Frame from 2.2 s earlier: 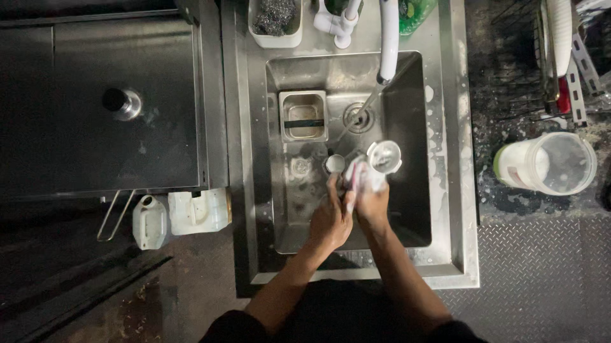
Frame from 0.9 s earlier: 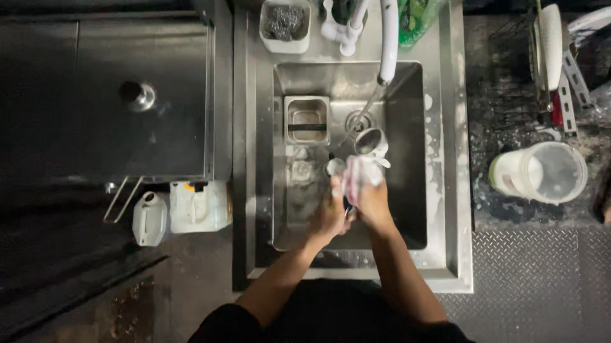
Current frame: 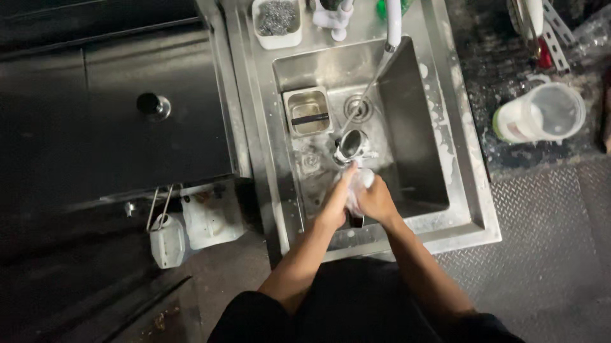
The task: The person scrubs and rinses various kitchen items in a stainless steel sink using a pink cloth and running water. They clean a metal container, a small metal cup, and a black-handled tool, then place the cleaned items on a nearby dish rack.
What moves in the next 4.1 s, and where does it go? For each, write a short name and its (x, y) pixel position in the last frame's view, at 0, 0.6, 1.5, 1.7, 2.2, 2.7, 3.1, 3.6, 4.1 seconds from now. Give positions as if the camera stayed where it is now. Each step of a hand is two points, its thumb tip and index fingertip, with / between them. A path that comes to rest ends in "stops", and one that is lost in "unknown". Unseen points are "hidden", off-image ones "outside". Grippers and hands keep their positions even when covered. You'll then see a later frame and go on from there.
pink soapy cloth: (360, 187) (376, 176) (442, 166) (438, 166) (388, 171) (386, 163) (405, 193) (412, 204) (406, 193)
black-handled metal portafilter: (352, 167) (368, 159) (429, 178) (416, 172) (364, 178) (325, 180) (319, 192) (324, 189) (324, 189)
left hand: (351, 165)/(362, 169) (376, 153)/(382, 156) (414, 169)/(417, 192) (418, 171)/(409, 183) (356, 203)/(351, 182) (328, 194)/(326, 200) (321, 203)/(317, 204) (323, 211)/(319, 214) (330, 191)/(328, 193)
right hand: (355, 178)/(353, 179) (366, 174)/(372, 177) (438, 159)/(437, 150) (429, 166)/(428, 157) (373, 174)/(373, 167) (380, 157)/(382, 160) (394, 194)/(400, 197) (396, 208)/(399, 211) (404, 188)/(412, 194)

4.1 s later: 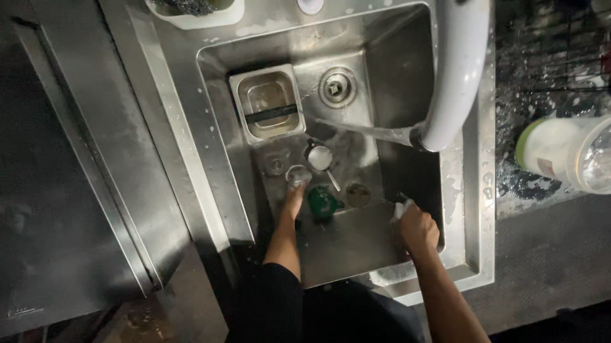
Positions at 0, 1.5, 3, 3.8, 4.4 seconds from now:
pink soapy cloth: (401, 210) (375, 169) (419, 191) (402, 193) (425, 241)
small metal spoon: hidden (323, 142) (380, 219) (362, 216) (298, 194)
left hand: (305, 176)/(303, 173) (320, 151)/(325, 150) (375, 235)/(381, 230) (352, 233)/(359, 239) (307, 202)/(304, 202)
right hand: (399, 206)/(407, 210) (423, 136)/(362, 137) (412, 205)/(395, 197) (389, 195)/(391, 189) (415, 233)/(407, 234)

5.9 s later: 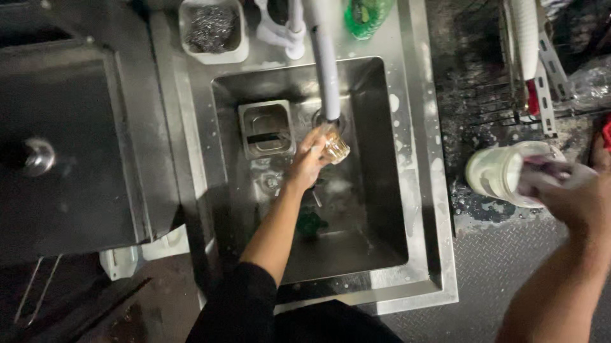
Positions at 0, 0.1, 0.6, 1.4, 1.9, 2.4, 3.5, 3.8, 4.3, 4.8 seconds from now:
pink soapy cloth: (548, 178) (572, 187) (406, 182) (338, 195) (325, 196) (322, 199) (314, 204) (322, 210) (333, 222) (351, 222)
small clear glass cup: (334, 148) (328, 144) (314, 152) (317, 158) (310, 172) (308, 184) (301, 198) (307, 204) (316, 211) (313, 225)
left hand: (322, 138)/(328, 126) (316, 134)/(328, 129) (306, 127)/(319, 138) (330, 154)/(311, 139) (322, 166)/(318, 164) (309, 169)/(312, 161) (304, 174)/(311, 172) (311, 180)/(318, 179) (311, 189)/(316, 184) (332, 227)/(323, 209)
right hand: (526, 184)/(527, 170) (540, 188)/(539, 178) (456, 188)/(415, 164) (328, 192)/(321, 189) (309, 207)/(311, 202) (308, 208)/(305, 201) (309, 227)/(306, 218) (310, 226)/(310, 220) (327, 228)/(320, 215) (356, 200)/(335, 206)

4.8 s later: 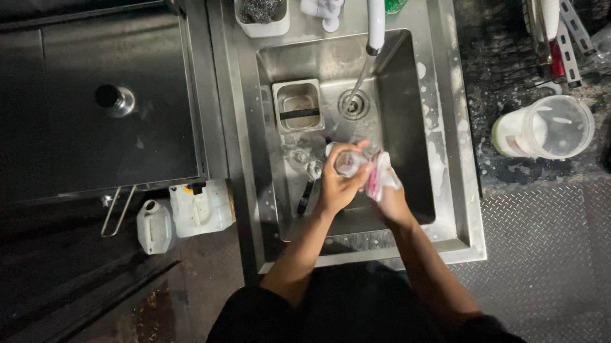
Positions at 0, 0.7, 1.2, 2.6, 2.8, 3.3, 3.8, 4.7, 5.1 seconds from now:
pink soapy cloth: (381, 176) (379, 183) (379, 194) (411, 148) (518, 80) (467, 54) (429, 102) (380, 164) (384, 167)
small clear glass cup: (350, 164) (355, 175) (355, 184) (361, 175) stops
square metal container with black bar: (299, 106) (299, 106) (299, 106) (299, 106) (299, 106) (299, 106) (302, 96) (340, 107) (337, 85)
left hand: (367, 168)/(359, 151) (368, 177)/(364, 162) (364, 182)/(363, 177) (323, 176)/(320, 174) (300, 153)/(301, 154) (297, 132)/(298, 134) (303, 126)/(305, 130) (343, 106)/(333, 84) (355, 94)/(353, 87)
right hand: (386, 154)/(366, 163) (377, 167)/(364, 166) (377, 179)/(368, 180) (415, 143)/(400, 145) (524, 72)/(514, 63) (474, 29)/(470, 25) (492, 61)/(485, 61) (381, 164)/(375, 158) (387, 160)/(384, 164)

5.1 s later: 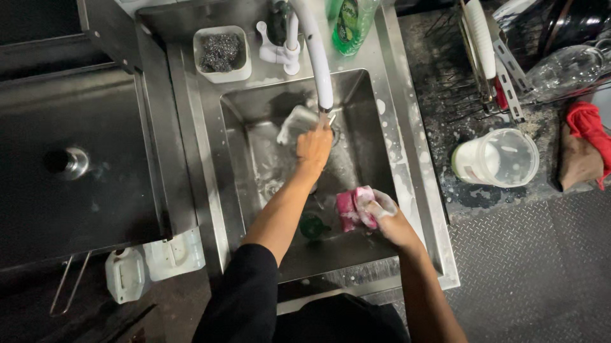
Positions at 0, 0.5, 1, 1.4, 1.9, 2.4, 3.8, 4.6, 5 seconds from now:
pink soapy cloth: (359, 208) (355, 208) (361, 179) (333, 172) (318, 177) (309, 185) (341, 183) (344, 176) (319, 185)
square metal container with black bar: (304, 129) (286, 123) (314, 149) (317, 165) (303, 165) (295, 170) (289, 183) (298, 195) (308, 205)
left hand: (326, 130)/(323, 123) (301, 130)/(302, 101) (294, 138)/(290, 138) (298, 149)/(299, 150) (290, 159)/(292, 159) (286, 156)/(285, 158) (302, 186)/(319, 170) (280, 177)/(284, 180) (299, 181)/(301, 182)
right hand: (361, 201)/(358, 205) (359, 200)/(357, 208) (378, 165)/(366, 174) (329, 167)/(327, 162) (315, 177)/(316, 175) (313, 190)/(313, 182) (353, 196)/(350, 179) (349, 185)/(354, 170) (318, 208)/(312, 191)

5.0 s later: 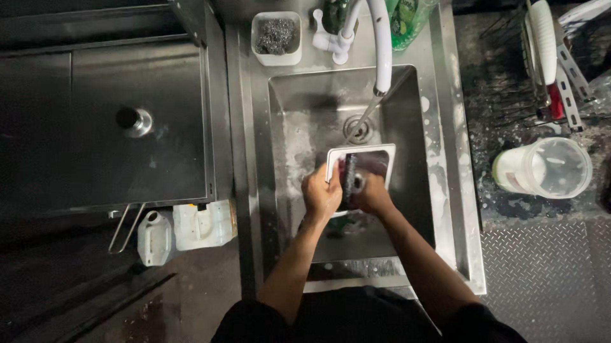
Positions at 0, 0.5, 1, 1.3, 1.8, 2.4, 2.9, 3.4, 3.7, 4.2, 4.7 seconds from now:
pink soapy cloth: (351, 177) (367, 174) (350, 197) (360, 189) (366, 189) (362, 202) (371, 181) (349, 192) (354, 209) (367, 191) (367, 201)
square metal container with black bar: (359, 178) (363, 187) (348, 174) (361, 187) (365, 187) (369, 192) (369, 190) (360, 184) (364, 197) (372, 193) (367, 192)
left hand: (336, 168)/(337, 169) (339, 165)/(335, 174) (327, 159)/(326, 154) (337, 164)/(337, 163) (349, 167)/(347, 164) (357, 172)/(356, 164) (345, 164)/(344, 160) (336, 161)/(337, 158) (357, 177)/(356, 173) (352, 166)/(351, 164) (350, 166)/(345, 169)
right hand: (348, 199)/(344, 182) (367, 177)/(363, 170) (352, 198)/(349, 192) (368, 190)/(358, 183) (359, 197)/(356, 189) (359, 210)/(361, 211) (373, 177)/(366, 178) (359, 202)/(351, 200) (351, 212)/(342, 205) (359, 193)/(347, 184) (365, 221)/(360, 208)

